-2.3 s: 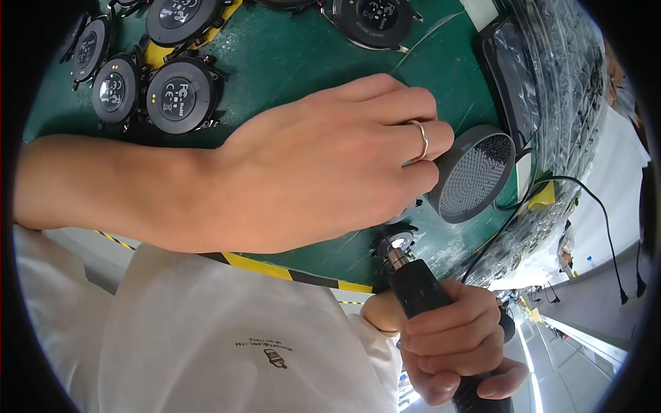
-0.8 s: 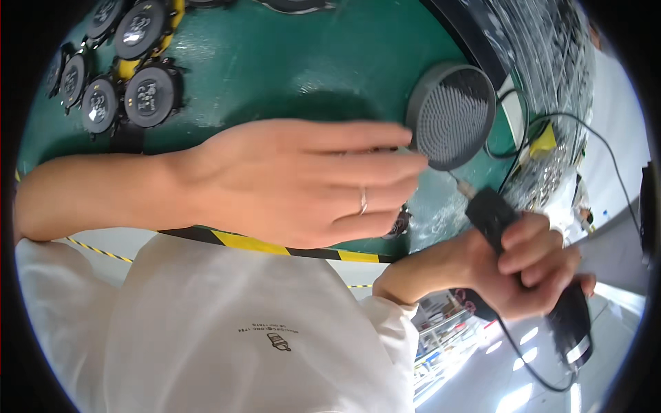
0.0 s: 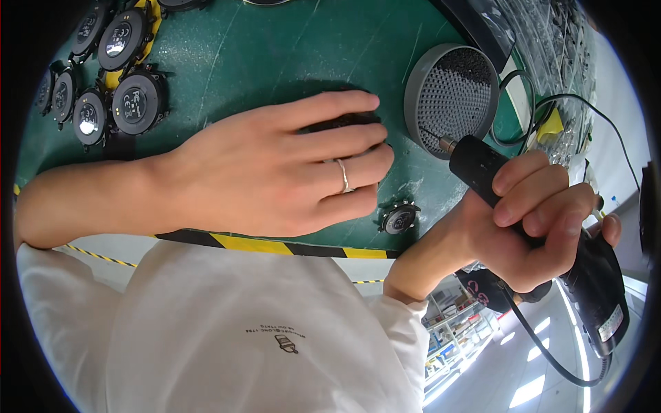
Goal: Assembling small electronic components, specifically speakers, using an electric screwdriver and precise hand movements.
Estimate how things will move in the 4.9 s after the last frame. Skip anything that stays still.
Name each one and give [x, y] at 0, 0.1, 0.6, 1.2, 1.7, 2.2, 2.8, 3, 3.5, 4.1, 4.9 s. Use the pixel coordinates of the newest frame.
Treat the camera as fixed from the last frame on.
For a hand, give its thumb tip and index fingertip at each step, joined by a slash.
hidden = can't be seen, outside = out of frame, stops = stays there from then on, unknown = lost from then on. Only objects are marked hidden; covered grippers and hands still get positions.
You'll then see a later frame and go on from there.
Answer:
black electric screwdriver: [542, 232] [542, 231] [503, 291] [468, 270] [466, 261] [544, 236] [535, 224] [534, 224] [515, 296] [476, 273] [469, 265]
round black watch case: [339, 126] [332, 112] hidden hidden hidden hidden hidden hidden hidden hidden hidden
round black watch case: hidden [353, 168] [371, 144] [379, 147] [364, 153] [349, 158] [347, 160] [347, 166] [365, 163] [366, 167] [367, 161]
left hand: [335, 178]/[349, 171] [332, 170]/[350, 167] [340, 165]/[361, 151] [348, 165]/[358, 151] [340, 172]/[343, 160] [334, 162]/[352, 152] [342, 161]/[359, 147] [335, 167]/[354, 155] [335, 172]/[347, 162] [332, 176]/[346, 159] [337, 188]/[345, 170]
right hand: [574, 218]/[611, 220] [575, 217]/[610, 220] [540, 334]/[564, 331] [509, 317]/[544, 319] [505, 312]/[535, 312] [590, 243]/[615, 237] [580, 222]/[615, 227] [580, 228]/[615, 227] [548, 355]/[563, 347] [505, 330]/[552, 319] [476, 331]/[542, 306]

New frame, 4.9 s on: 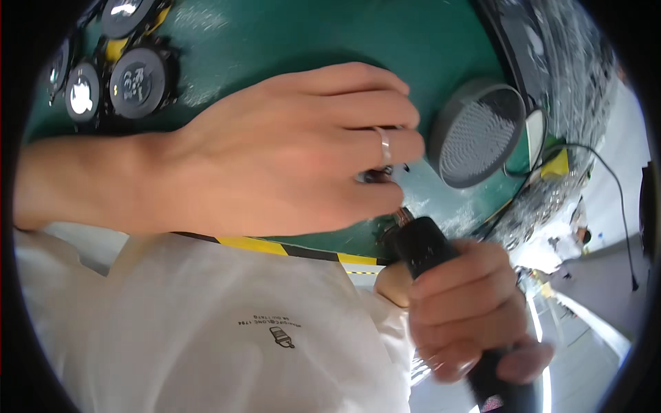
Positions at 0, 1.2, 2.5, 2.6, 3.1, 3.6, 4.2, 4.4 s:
black electric screwdriver: [463, 310] [539, 281] [493, 310] [493, 309] [493, 301] [488, 302] [536, 283] [541, 271]
round black watch case: [377, 174] [320, 155] hidden hidden hidden hidden [372, 146] [368, 143]
round black watch case: [386, 233] [386, 189] [377, 201] hidden hidden hidden hidden hidden
left hand: [344, 200]/[356, 186] [346, 215]/[366, 203] [356, 189]/[373, 188] [356, 190]/[372, 190] [363, 191]/[364, 194] [366, 197]/[357, 200] [363, 194]/[362, 194] [363, 196]/[361, 194]
right hand: [457, 368]/[518, 358] [537, 365]/[598, 294] [496, 404]/[564, 361] [497, 405]/[564, 357] [498, 402]/[567, 350] [474, 360]/[540, 355] [534, 387]/[590, 310] [539, 378]/[604, 288]

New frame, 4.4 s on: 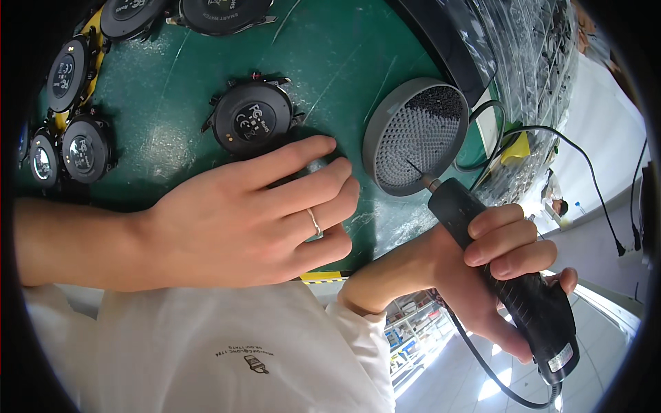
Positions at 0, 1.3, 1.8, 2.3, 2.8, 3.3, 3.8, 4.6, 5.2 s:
black electric screwdriver: [504, 266] [456, 317] [439, 298] [465, 312] [505, 301] [486, 270] [480, 277] [484, 283] [475, 290]
round black watch case: [253, 119] [253, 119] [253, 119] [253, 119] [253, 119] [253, 119] [253, 119] [219, 85] [534, 71]
round black watch case: [308, 165] hidden hidden hidden hidden [267, 164] [243, 178] [222, 108] hidden
round black watch case: hidden [331, 194] [333, 198] [340, 176] [328, 194] [287, 185] [263, 209] hidden hidden
left hand: [310, 218]/[307, 218] [312, 199]/[319, 197] [309, 208]/[326, 192] [301, 202]/[330, 192] [303, 209]/[327, 204] [246, 205]/[318, 182] [241, 221]/[282, 200] [238, 157]/[294, 102] [526, 85]/[547, 94]
right hand: [522, 368]/[577, 277] [481, 403]/[534, 366] [420, 351]/[488, 315] [468, 398]/[544, 328] [506, 339]/[556, 288] [504, 304]/[530, 246] [492, 314]/[509, 242] [488, 310]/[503, 249] [471, 319]/[476, 245]

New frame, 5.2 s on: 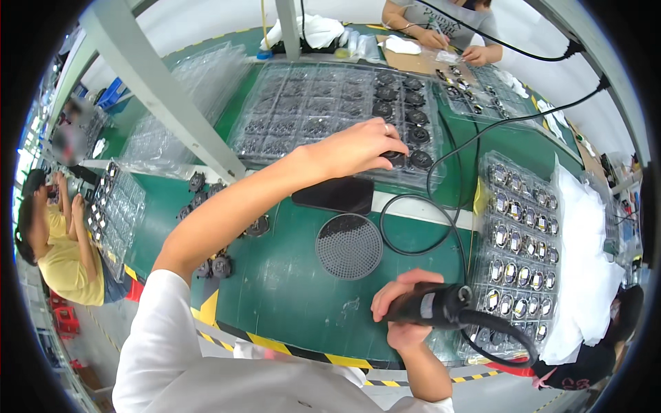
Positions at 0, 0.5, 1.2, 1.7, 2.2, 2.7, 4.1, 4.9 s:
black electric screwdriver: [426, 306] [426, 313] [443, 308] [438, 313] [435, 326] [429, 316] stops
round black watch case: [393, 155] [352, 151] hidden hidden hidden hidden hidden hidden
round black watch case: hidden hidden hidden [290, 295] [327, 299] stops
round black watch case: [203, 266] [203, 266] [203, 266] [203, 266] [203, 266] [203, 266] [306, 296] [318, 293]
black watch case with silver rim: [190, 251] [190, 251] [190, 251] [190, 251] [264, 275] [267, 294] [289, 277] [300, 273]
left hand: [387, 170]/[405, 155] [364, 144]/[377, 117] [256, 241]/[264, 200] [305, 318]/[297, 272] [284, 326]/[268, 277] [278, 344]/[271, 297] [297, 335]/[305, 294] [304, 338]/[317, 294]
right hand: [426, 327]/[407, 275] [398, 336]/[403, 279] [466, 331]/[438, 267] [481, 335]/[445, 275] [458, 371]/[443, 281] [460, 367]/[435, 272] [470, 363]/[451, 268] [464, 367]/[448, 267]

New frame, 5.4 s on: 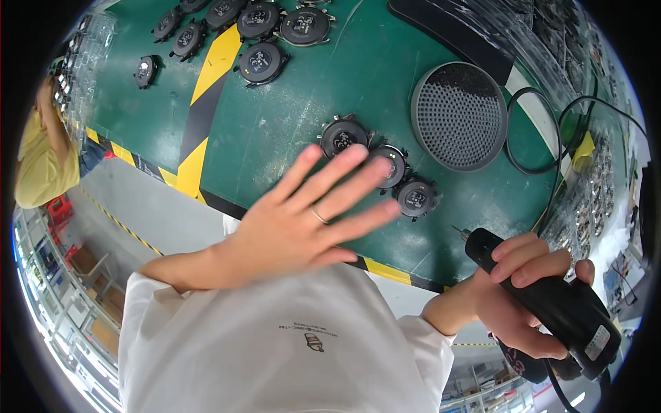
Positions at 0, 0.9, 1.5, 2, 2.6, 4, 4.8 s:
black electric screwdriver: [542, 296] [574, 235] [567, 210] [565, 220] [508, 175] [576, 220] [569, 211]
round black watch case: [416, 198] [417, 222] [421, 206] [427, 200] stops
round black watch case: [387, 167] [405, 195] [410, 177] [407, 173] [402, 166] stops
black watch case with silver rim: [344, 140] [384, 164] [383, 147] [386, 147] [392, 149] stops
left hand: [343, 258]/[390, 197] [357, 281]/[418, 246] [362, 267]/[428, 227] [375, 249]/[415, 211] [377, 233]/[416, 206] [375, 249]/[418, 211] unknown
right hand: [544, 377]/[591, 256] [587, 368]/[642, 200] [604, 342]/[622, 167] [596, 360]/[624, 187] outside/[562, 79] [606, 345]/[638, 183] [608, 343]/[627, 162]

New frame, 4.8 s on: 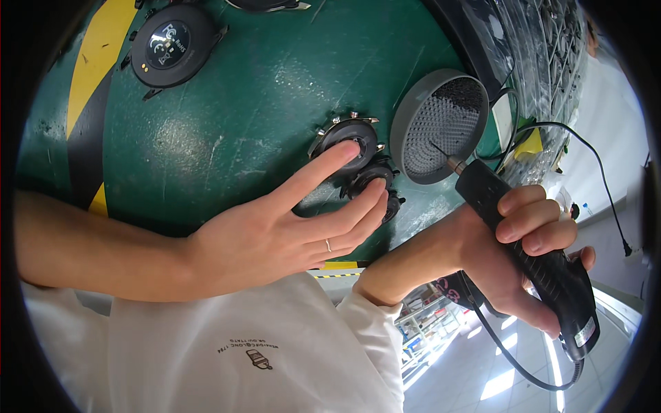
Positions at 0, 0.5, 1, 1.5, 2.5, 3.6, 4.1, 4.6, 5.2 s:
black electric screwdriver: [529, 251] [526, 301] [497, 278] [494, 280] [507, 270] [506, 270] [526, 267] [523, 261] [521, 270]
right hand: [543, 348]/[591, 256] [531, 401]/[575, 341] [509, 408]/[592, 314] [506, 409]/[603, 334] [518, 407]/[598, 290] [512, 412]/[596, 292] [553, 359]/[589, 280] [568, 282]/[573, 278] [550, 354]/[580, 288]

